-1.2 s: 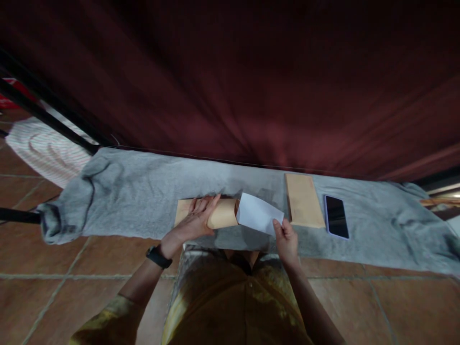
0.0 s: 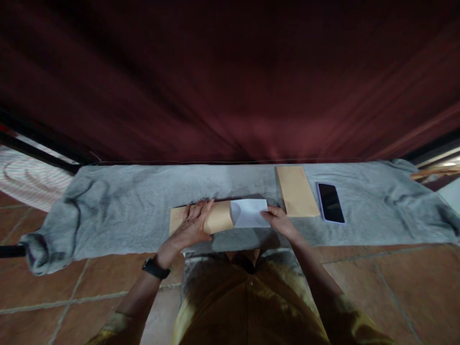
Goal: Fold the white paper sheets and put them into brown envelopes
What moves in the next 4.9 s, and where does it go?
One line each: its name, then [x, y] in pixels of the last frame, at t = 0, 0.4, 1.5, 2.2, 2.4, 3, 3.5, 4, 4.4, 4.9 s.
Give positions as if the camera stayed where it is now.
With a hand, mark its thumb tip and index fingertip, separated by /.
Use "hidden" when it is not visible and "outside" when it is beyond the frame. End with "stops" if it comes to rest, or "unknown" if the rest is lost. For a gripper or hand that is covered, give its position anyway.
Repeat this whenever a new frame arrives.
brown envelope: [202, 218] [204, 218] [211, 220] [212, 219] [212, 219] [211, 220] [214, 214] [215, 216] [221, 210] [228, 206]
left hand: [208, 236]/[212, 201] [209, 236]/[214, 201] [215, 238]/[221, 203] [216, 237]/[222, 202] [217, 237]/[222, 203] [216, 238]/[222, 203] [217, 231]/[227, 204] [219, 233]/[234, 217] [216, 228]/[237, 215] [223, 235]/[238, 215]
right hand: [261, 214]/[258, 216] [253, 215]/[252, 219] [243, 222]/[240, 228] [241, 220]/[239, 223] [241, 220]/[240, 222] [242, 220]/[245, 214] [245, 222]/[242, 220] [244, 225]/[244, 226] [245, 223]/[249, 227] unknown

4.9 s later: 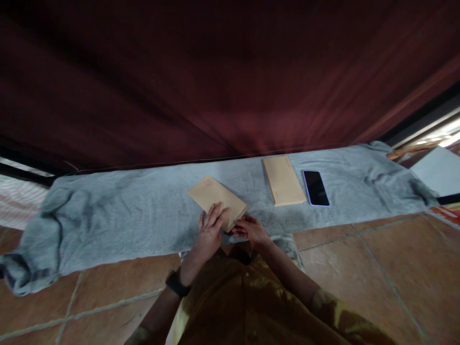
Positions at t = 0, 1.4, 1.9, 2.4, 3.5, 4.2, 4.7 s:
brown envelope: [217, 202] [215, 202] [225, 198] [231, 196] stops
left hand: [215, 231]/[228, 211] [229, 238]/[235, 223] [234, 233]/[234, 216] [246, 240]/[243, 221] [236, 242]/[230, 224] [244, 241]/[244, 224] [235, 243]/[231, 226]

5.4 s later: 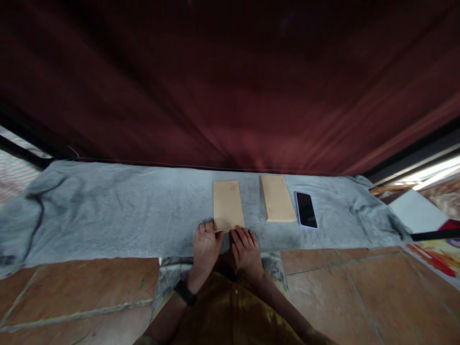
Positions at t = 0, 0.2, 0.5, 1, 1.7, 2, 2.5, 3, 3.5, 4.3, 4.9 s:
brown envelope: [228, 205] [228, 205] [228, 202] [234, 197] [228, 205] stops
left hand: [220, 230]/[214, 229] [219, 228]/[216, 231] [230, 224]/[224, 233] [222, 221]/[218, 218] [220, 228]/[217, 224] [215, 230]/[215, 222] [233, 252]/[232, 232] [225, 252]/[231, 234] [219, 251]/[231, 233] [219, 253]/[220, 232] [226, 245]/[228, 228]
right hand: [235, 245]/[232, 231] [235, 245]/[232, 231] [236, 238]/[232, 226] [236, 223]/[236, 227] [236, 241]/[230, 235] [230, 245]/[225, 230] [236, 249]/[230, 233] [239, 248]/[234, 232] [236, 249]/[232, 233] [239, 244]/[237, 230] [228, 246]/[227, 229]

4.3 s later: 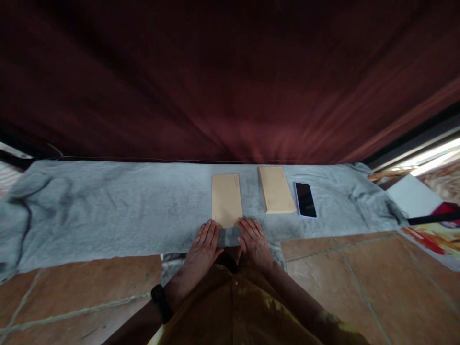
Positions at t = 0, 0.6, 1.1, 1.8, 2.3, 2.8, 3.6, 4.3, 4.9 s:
left hand: [220, 247]/[219, 227] [225, 240]/[227, 222] [235, 227]/[237, 210] [236, 200]/[234, 186] [226, 240]/[228, 221] [224, 246]/[225, 227] [223, 230]/[226, 217] [226, 215]/[223, 218] [220, 220]/[216, 225]
right hand: [239, 238]/[236, 223] [228, 240]/[226, 224] [229, 242]/[227, 230] [230, 240]/[225, 226] [232, 238]/[227, 224] [242, 238]/[239, 222] [243, 222]/[241, 219] [235, 220]/[233, 222] [240, 219]/[240, 221]

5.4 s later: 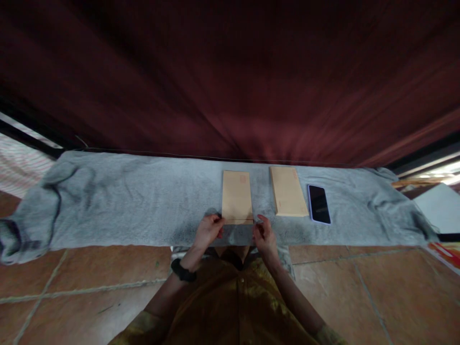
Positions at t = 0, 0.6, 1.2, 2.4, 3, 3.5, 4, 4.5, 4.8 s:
left hand: [228, 220]/[223, 227] [225, 226]/[227, 226] [236, 244]/[238, 224] [232, 244]/[234, 224] [233, 244]/[229, 222] [234, 241]/[237, 222] [234, 242]/[232, 223] [231, 243]/[227, 222] [230, 242]/[226, 222]
right hand: [254, 227]/[254, 218] [241, 239]/[233, 224] [242, 239]/[235, 224] [239, 239]/[237, 224] [247, 238]/[244, 223] [238, 239]/[237, 223] [243, 238]/[241, 223] [248, 238]/[247, 223] [250, 237]/[249, 223]

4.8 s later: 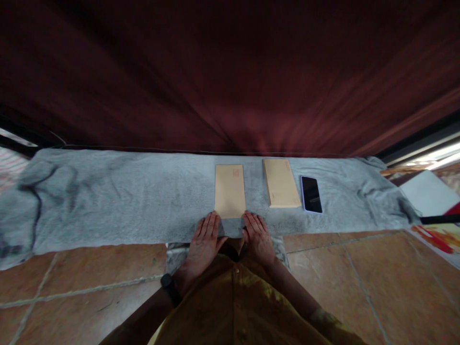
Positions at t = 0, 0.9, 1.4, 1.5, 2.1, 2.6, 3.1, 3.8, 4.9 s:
left hand: [224, 236]/[219, 217] [227, 239]/[220, 220] [228, 237]/[222, 219] [228, 237]/[224, 219] [221, 226]/[223, 218] [217, 213]/[213, 202] [221, 211]/[218, 215] [222, 211]/[218, 213] [224, 212]/[220, 212]
right hand: [244, 230]/[242, 216] [233, 230]/[229, 218] [233, 233]/[228, 219] [234, 233]/[228, 219] [236, 215]/[232, 204] [236, 214]/[233, 202] [236, 213]/[234, 201] [237, 214]/[233, 202] [234, 221]/[229, 207]

